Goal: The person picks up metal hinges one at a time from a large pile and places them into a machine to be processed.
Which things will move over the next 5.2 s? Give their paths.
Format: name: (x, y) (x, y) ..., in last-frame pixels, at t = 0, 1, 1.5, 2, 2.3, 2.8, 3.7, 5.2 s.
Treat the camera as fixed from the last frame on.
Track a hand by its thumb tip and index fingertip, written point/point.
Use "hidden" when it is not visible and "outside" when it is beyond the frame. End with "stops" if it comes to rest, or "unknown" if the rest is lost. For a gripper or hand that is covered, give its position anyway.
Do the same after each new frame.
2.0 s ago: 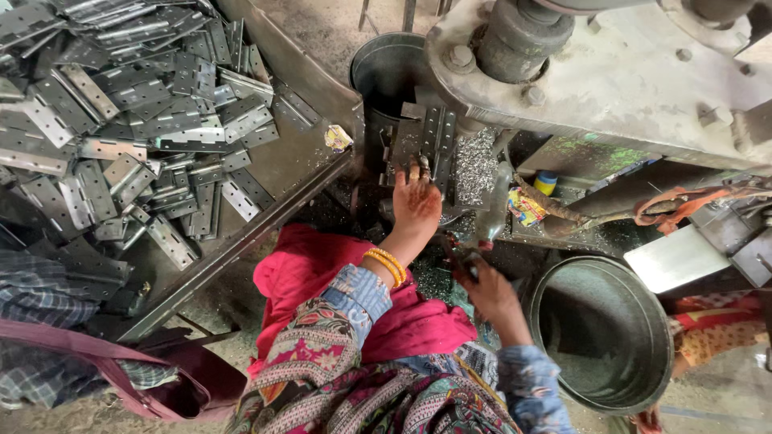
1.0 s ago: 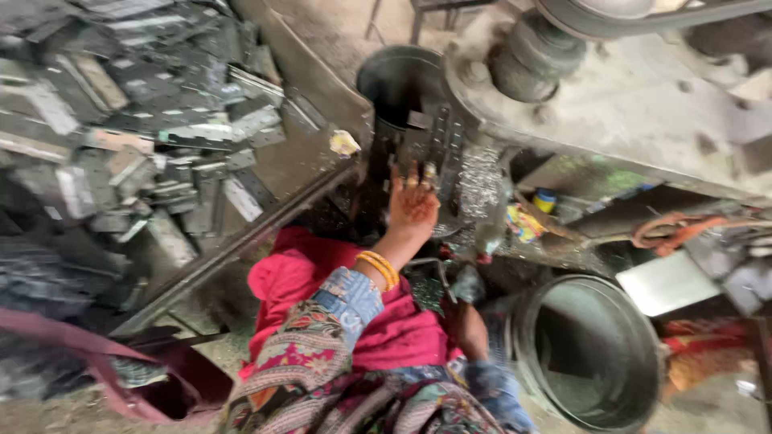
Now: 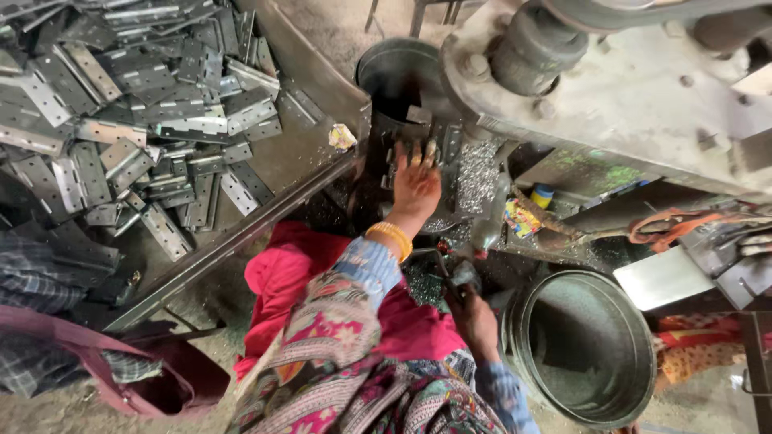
metal machine lever: (448, 277) (450, 263) (444, 270) (434, 275) (441, 275) (445, 271) (447, 264) (446, 260)
steel hinge: (442, 151) (427, 179) (424, 177) (420, 164) (430, 159) (430, 148) (432, 141) (432, 141)
steel hinge: (245, 188) (245, 188) (245, 188) (245, 188) (245, 188) (245, 188) (231, 192) (414, 195)
left hand: (435, 177)/(430, 156) (434, 203)/(428, 180) (415, 200)/(411, 190) (402, 164)/(396, 141) (400, 162)/(396, 144) (403, 165)/(393, 149) (264, 191)/(254, 184) (431, 209)/(422, 211)
right hand: (445, 290)/(454, 289) (459, 274)/(476, 262) (447, 291)/(460, 290) (448, 301)/(459, 291) (443, 301)/(449, 300) (447, 301)/(462, 298) (459, 279)/(480, 270) (453, 267)/(473, 256)

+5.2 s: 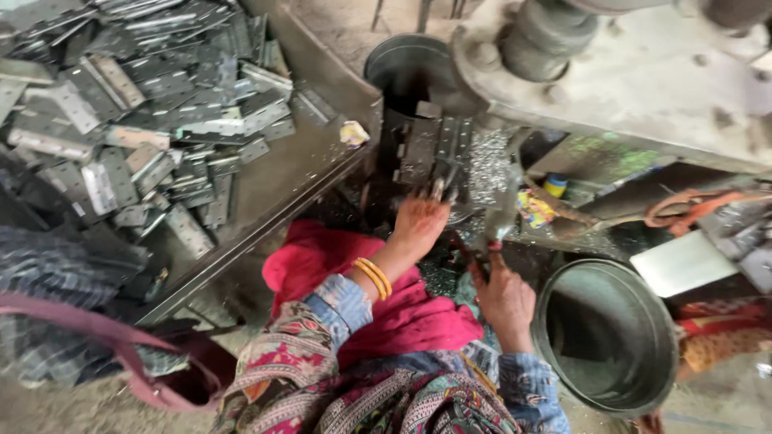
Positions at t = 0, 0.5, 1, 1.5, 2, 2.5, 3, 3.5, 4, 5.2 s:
metal machine lever: (468, 257) (464, 276) (462, 280) (458, 278) (462, 269) (471, 272) (474, 273) (471, 269) (473, 259) (469, 270)
steel hinge: (442, 188) (452, 187) (451, 191) (450, 168) (456, 155) (452, 166) (467, 178) (471, 212) (483, 205) (450, 178)
left hand: (455, 206)/(445, 207) (453, 197)/(447, 179) (447, 199)/(441, 179) (443, 177)/(444, 157) (431, 157)/(431, 134) (439, 185)/(444, 167) (473, 183)/(462, 185) (456, 213)/(454, 211) (478, 212)/(470, 218) (451, 204)/(447, 205)
right hand: (475, 264)/(495, 254) (464, 291)/(480, 298) (455, 297)/(466, 300) (459, 298)/(472, 299) (462, 294)/(473, 302) (467, 286)/(486, 282) (467, 280)/(483, 266) (465, 283)/(482, 274) (464, 257)/(475, 245) (472, 293)/(483, 284)

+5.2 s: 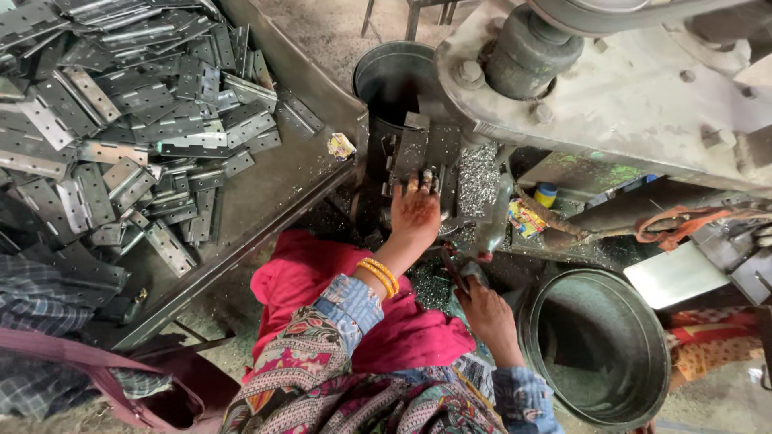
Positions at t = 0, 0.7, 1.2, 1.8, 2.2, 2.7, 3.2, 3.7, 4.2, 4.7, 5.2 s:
metal machine lever: (455, 272) (450, 280) (445, 279) (451, 270) (451, 278) (467, 253) (462, 252) (468, 263) stops
steel hinge: (431, 181) (436, 178) (433, 166) (442, 152) (434, 152) (441, 149) stops
steel hinge: hidden hidden hidden hidden hidden hidden hidden hidden (263, 179) (250, 180) (311, 82)
left hand: (433, 207)/(429, 208) (429, 201)/(426, 183) (409, 168)/(404, 149) (410, 162)/(412, 144) (436, 176)/(435, 152) (280, 140)/(256, 115) (286, 187)/(284, 177) (285, 176)/(260, 151) (284, 186)/(279, 174) (286, 189)/(263, 177) (314, 121)/(299, 90)
right hand: (458, 297)/(470, 286) (446, 301)/(459, 292) (448, 299)/(458, 294) (453, 297)/(465, 294) (456, 310)/(465, 295) (480, 253)/(499, 254) (480, 252)/(495, 259) (482, 252)/(495, 261) (478, 257)/(491, 262) (477, 270)/(488, 261) (478, 276)/(490, 267)

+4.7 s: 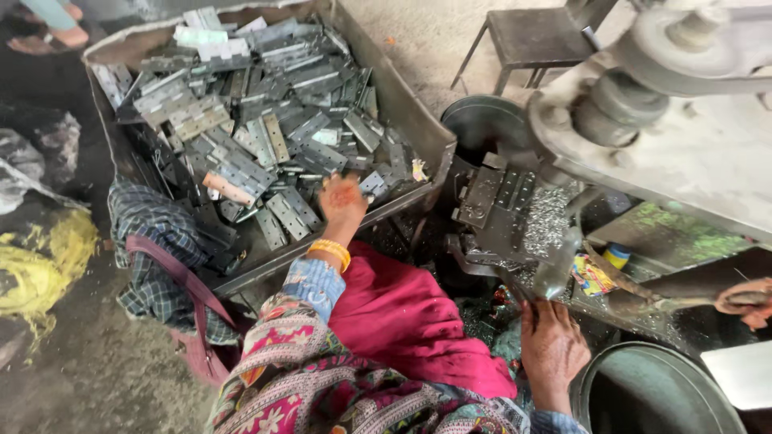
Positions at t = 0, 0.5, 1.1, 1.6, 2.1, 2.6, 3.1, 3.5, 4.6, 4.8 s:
metal machine lever: (516, 293) (517, 294) (514, 300) (502, 317) (495, 319) (505, 316) (490, 322) (507, 303) (510, 312) (500, 322)
steel hinge: (341, 187) (419, 117) (498, 232) (500, 228) (497, 228) (503, 213) (508, 193) (484, 229) (501, 219) (499, 214)
left hand: (368, 200)/(352, 186) (411, 146)/(406, 121) (498, 257)/(505, 232) (494, 232)/(494, 215) (491, 231)/(494, 215) (487, 224)/(483, 225) (494, 217)/(491, 203) (487, 248)/(487, 238) (502, 242)/(497, 225) (499, 239)/(492, 227)
right hand: (529, 304)/(541, 299) (529, 309)/(542, 305) (517, 313)/(538, 297) (496, 334)/(509, 344) (497, 342)/(507, 348) (503, 338)/(514, 343) (492, 341)/(502, 346) (514, 323)/(536, 307) (507, 328)/(525, 328) (494, 336)/(510, 344)

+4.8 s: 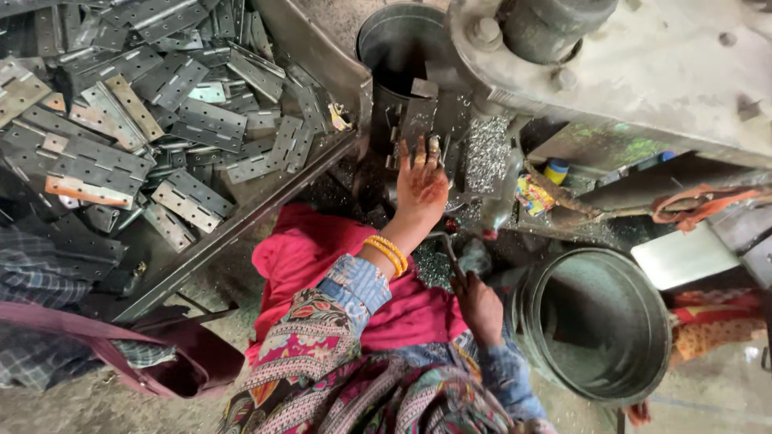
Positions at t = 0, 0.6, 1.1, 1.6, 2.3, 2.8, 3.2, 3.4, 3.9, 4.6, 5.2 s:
metal machine lever: (456, 265) (454, 259) (456, 257) (450, 265) (461, 255) (468, 246) (472, 237) (469, 233) (468, 261) (450, 271) (458, 263)
steel hinge: (437, 154) (435, 158) (445, 136) (450, 125) stops
steel hinge: hidden hidden hidden hidden (281, 147) (267, 141) (295, 157) (440, 172) (439, 178) (440, 169) (451, 144)
left hand: (442, 181)/(433, 168) (429, 171)/(426, 148) (410, 140)/(410, 125) (416, 138)/(414, 123) (294, 156)/(265, 137) (283, 152)/(276, 134) (308, 164)/(310, 159) (437, 186)/(441, 165) (445, 187)/(438, 162) (421, 156)/(428, 133) (425, 149)/(432, 123)
right hand: (452, 281)/(468, 284) (456, 283)/(466, 284) (458, 282)/(473, 283) (451, 285)/(465, 288) (469, 267)/(488, 252) (475, 259)/(493, 237) (474, 248)/(492, 224) (472, 250)/(489, 223) (464, 278)/(482, 262) (453, 292)/(457, 294) (466, 290)/(469, 286)

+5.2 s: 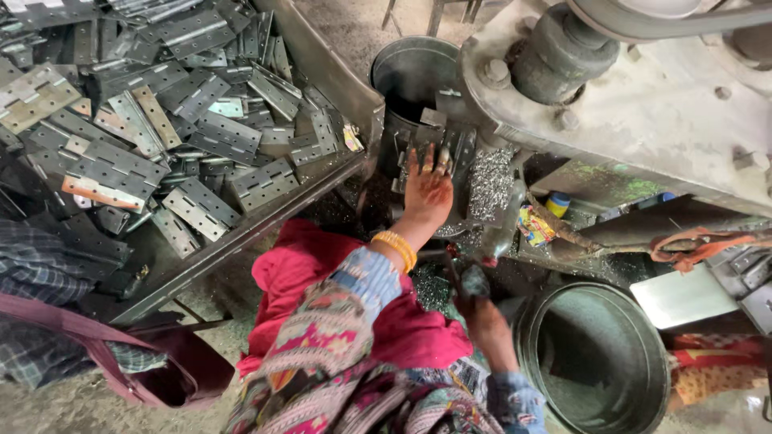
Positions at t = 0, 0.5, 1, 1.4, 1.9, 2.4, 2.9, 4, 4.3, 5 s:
metal machine lever: (456, 277) (461, 269) (470, 275) (462, 263) (462, 278) (454, 279) (448, 283) (465, 259) (468, 251) (463, 257)
steel hinge: (451, 159) (449, 162) (458, 184) (437, 181) (441, 168) (443, 163) (446, 154) stops
steel hinge: (323, 131) (323, 131) (323, 131) (323, 131) (323, 131) (323, 131) (323, 131) (325, 139) (303, 136) (445, 201)
left hand: (426, 163)/(433, 137) (451, 200)/(441, 168) (470, 194)/(467, 191) (436, 203)/(437, 180) (411, 171)/(409, 156) (412, 161)/(418, 144) (418, 161)/(414, 140) (321, 132)/(301, 110) (320, 141)/(305, 127) (452, 223)/(458, 194)
right hand: (463, 305)/(466, 301) (465, 289)/(480, 286) (477, 274)/(484, 263) (470, 277)/(489, 261) (457, 298)/(470, 298) (452, 296)/(460, 295) (448, 301)/(459, 302) (477, 253)/(496, 248) (480, 250)/(499, 245) (473, 265)/(492, 258)

